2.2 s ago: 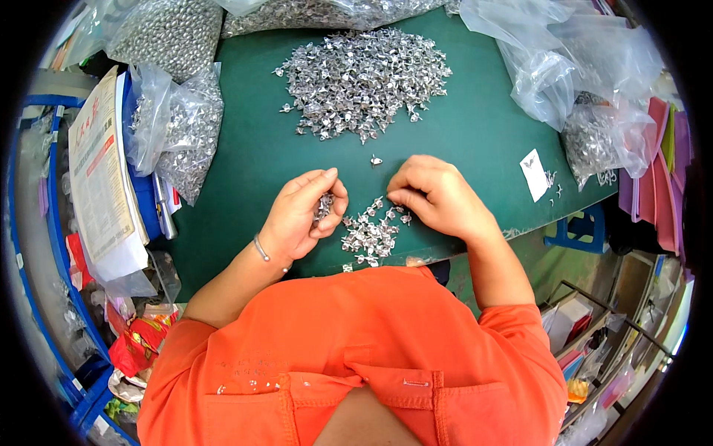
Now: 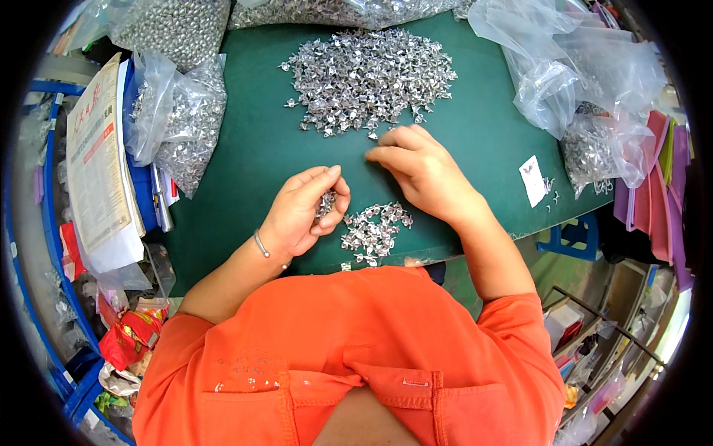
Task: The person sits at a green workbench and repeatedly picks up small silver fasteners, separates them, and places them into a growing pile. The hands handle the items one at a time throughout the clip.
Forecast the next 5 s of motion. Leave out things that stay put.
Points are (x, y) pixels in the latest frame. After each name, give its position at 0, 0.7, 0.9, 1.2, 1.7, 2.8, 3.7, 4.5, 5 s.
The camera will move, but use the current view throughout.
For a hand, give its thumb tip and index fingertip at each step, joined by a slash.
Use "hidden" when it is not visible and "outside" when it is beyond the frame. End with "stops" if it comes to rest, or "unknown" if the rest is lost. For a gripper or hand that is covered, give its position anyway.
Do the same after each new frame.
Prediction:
small silver fastener: (383, 165) (383, 165) (383, 168) (382, 172) (383, 177) (381, 182) hidden hidden hidden
right hand: (382, 167)/(375, 155) (400, 157)/(399, 149) (386, 180)/(381, 175) (400, 172)/(398, 168) (391, 170)/(388, 165) (412, 165)/(411, 161) (396, 191)/(371, 185) (429, 149)/(420, 135) (424, 168)/(423, 160)

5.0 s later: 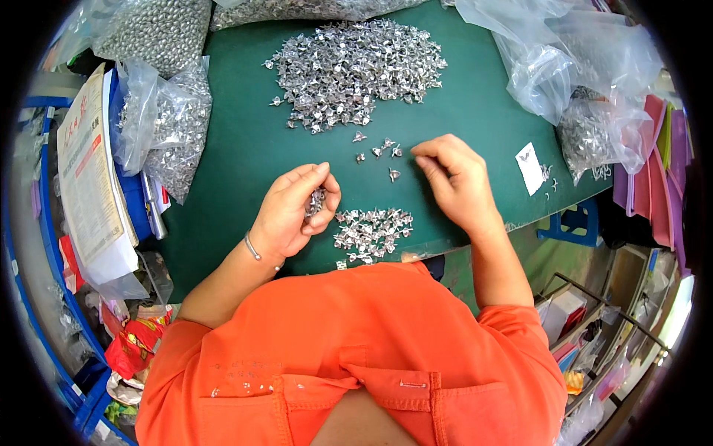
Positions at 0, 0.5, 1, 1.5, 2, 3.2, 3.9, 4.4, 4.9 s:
small silver fastener: (359, 137) (359, 137) (359, 137) (359, 137) (359, 137) (359, 137) (359, 137) (358, 139) (377, 149)
small silver fastener: (377, 152) (377, 152) (377, 152) (377, 152) (377, 152) (391, 162) (412, 193) stops
small silver fastener: (397, 151) (397, 151) (397, 151) (397, 151) (398, 162) (389, 193) stops
right hand: (418, 160)/(416, 152) (396, 183)/(396, 175) (403, 149)/(404, 143) (416, 136)/(413, 128) (411, 153)/(411, 146) (400, 168)/(400, 159) (400, 137)/(394, 132) (368, 166)/(362, 157) (401, 135)/(395, 126)

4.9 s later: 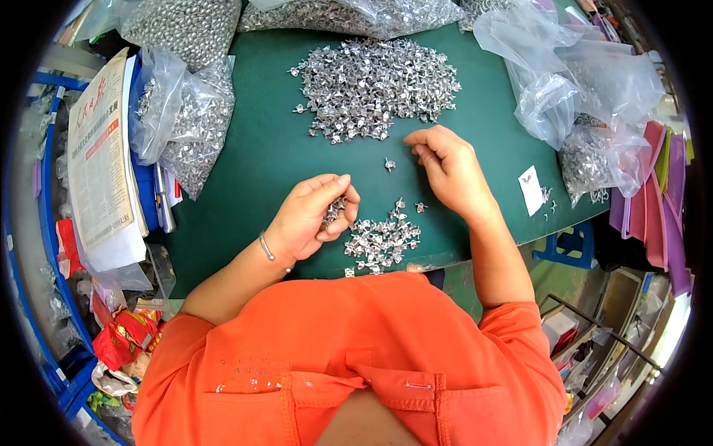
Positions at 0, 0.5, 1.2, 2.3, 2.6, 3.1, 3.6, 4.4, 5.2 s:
small silver fastener: hidden hidden (377, 179) (377, 179) (377, 179) (377, 182) (386, 191) stops
small silver fastener: hidden hidden hidden (376, 164) (376, 164) (376, 164) (376, 164) (393, 171) hidden
right hand: (413, 152)/(408, 143) (393, 190)/(382, 181) (406, 168)/(408, 163) (416, 201)/(414, 194) (399, 183)/(401, 177) (393, 184)/(387, 178) (393, 188)/(392, 183) (401, 172)/(398, 164) (400, 181)/(394, 174)

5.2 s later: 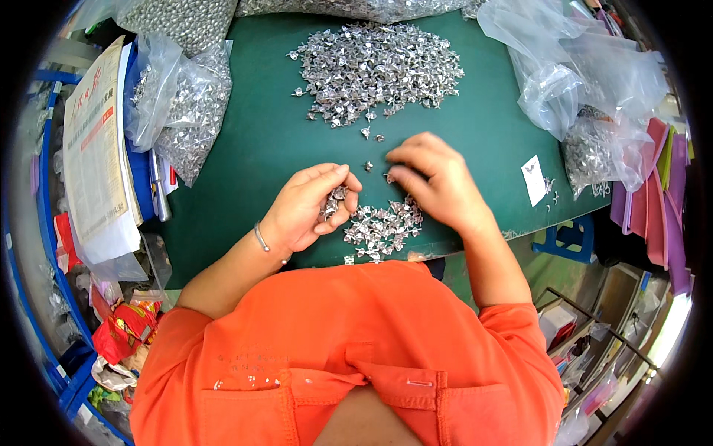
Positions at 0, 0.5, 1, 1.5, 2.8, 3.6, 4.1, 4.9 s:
small silver fastener: (380, 137) (380, 137) (380, 137) (380, 137) (380, 137) (380, 137) (395, 174) hidden
small silver fastener: (365, 132) (365, 132) (365, 132) (365, 132) (365, 132) (365, 132) (380, 135) (401, 141)
right hand: (400, 166)/(395, 159) (372, 187)/(369, 175) (386, 149)/(391, 148) (381, 171)/(381, 163) (371, 133)/(371, 128) (415, 126)/(413, 119) (407, 176)/(402, 166) (410, 139)/(409, 135)

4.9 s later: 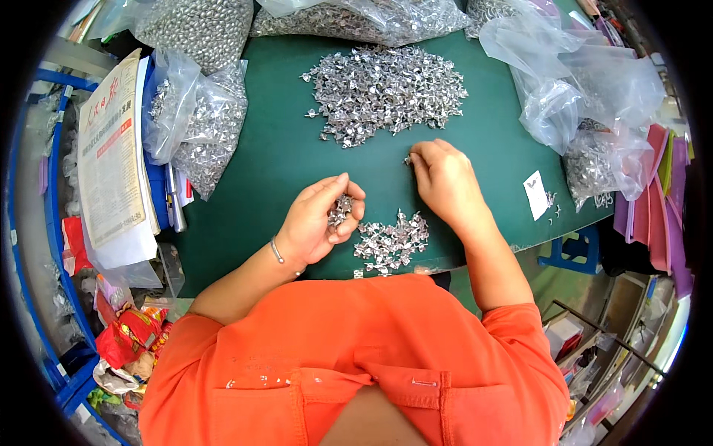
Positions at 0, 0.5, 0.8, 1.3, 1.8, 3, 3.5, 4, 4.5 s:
small silver fastener: hidden hidden hidden hidden (390, 187) (390, 187) (390, 187) (392, 193) (386, 206)
small silver fastener: hidden hidden hidden hidden (352, 163) (345, 166) (357, 182) (366, 186) hidden
left hand: (337, 173)/(356, 195) (338, 175)/(356, 195) (339, 175)/(357, 196) (333, 170)/(359, 196) (335, 169)/(342, 198) (347, 175)/(353, 158) (343, 183)/(346, 170) (359, 184)/(362, 179) (377, 204)/(377, 199)
right hand: (416, 158)/(416, 154) (416, 155)/(412, 149) (422, 152)/(418, 143) (358, 181)/(343, 171) (415, 169)/(392, 156) (408, 174)/(407, 168) (401, 187)/(396, 180) (397, 195)/(395, 190) (399, 194)/(399, 190)

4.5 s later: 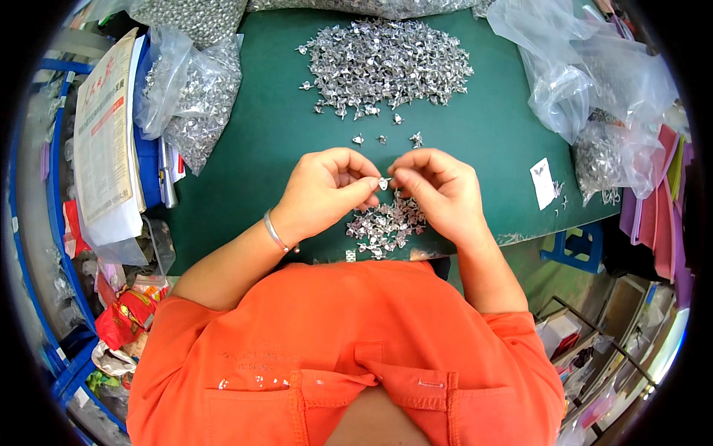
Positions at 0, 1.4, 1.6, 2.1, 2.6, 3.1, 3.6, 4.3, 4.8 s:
small silver fastener: (381, 138) (381, 138) (381, 138) (399, 157) (401, 188) hidden hidden hidden hidden
small silver fastener: hidden hidden hidden hidden (415, 140) (415, 140) (415, 140) (412, 145) (426, 156)
small silver fastener: hidden hidden hidden (367, 141) (376, 154) (385, 168) (387, 177) (383, 172) (385, 170)
left hand: (374, 181)/(374, 176) (360, 145)/(362, 134) (358, 144)/(361, 135) (354, 136)/(358, 130) (369, 151)/(375, 143) (382, 173)/(383, 153) (378, 178)/(383, 172) stops
right hand: (399, 172)/(398, 167) (417, 141)/(414, 134) (415, 145)/(409, 138) (406, 156)/(404, 147) (425, 171)/(423, 164) (417, 171)/(423, 164) (430, 167)/(434, 157) (418, 145)/(415, 136) (429, 149)/(425, 142)

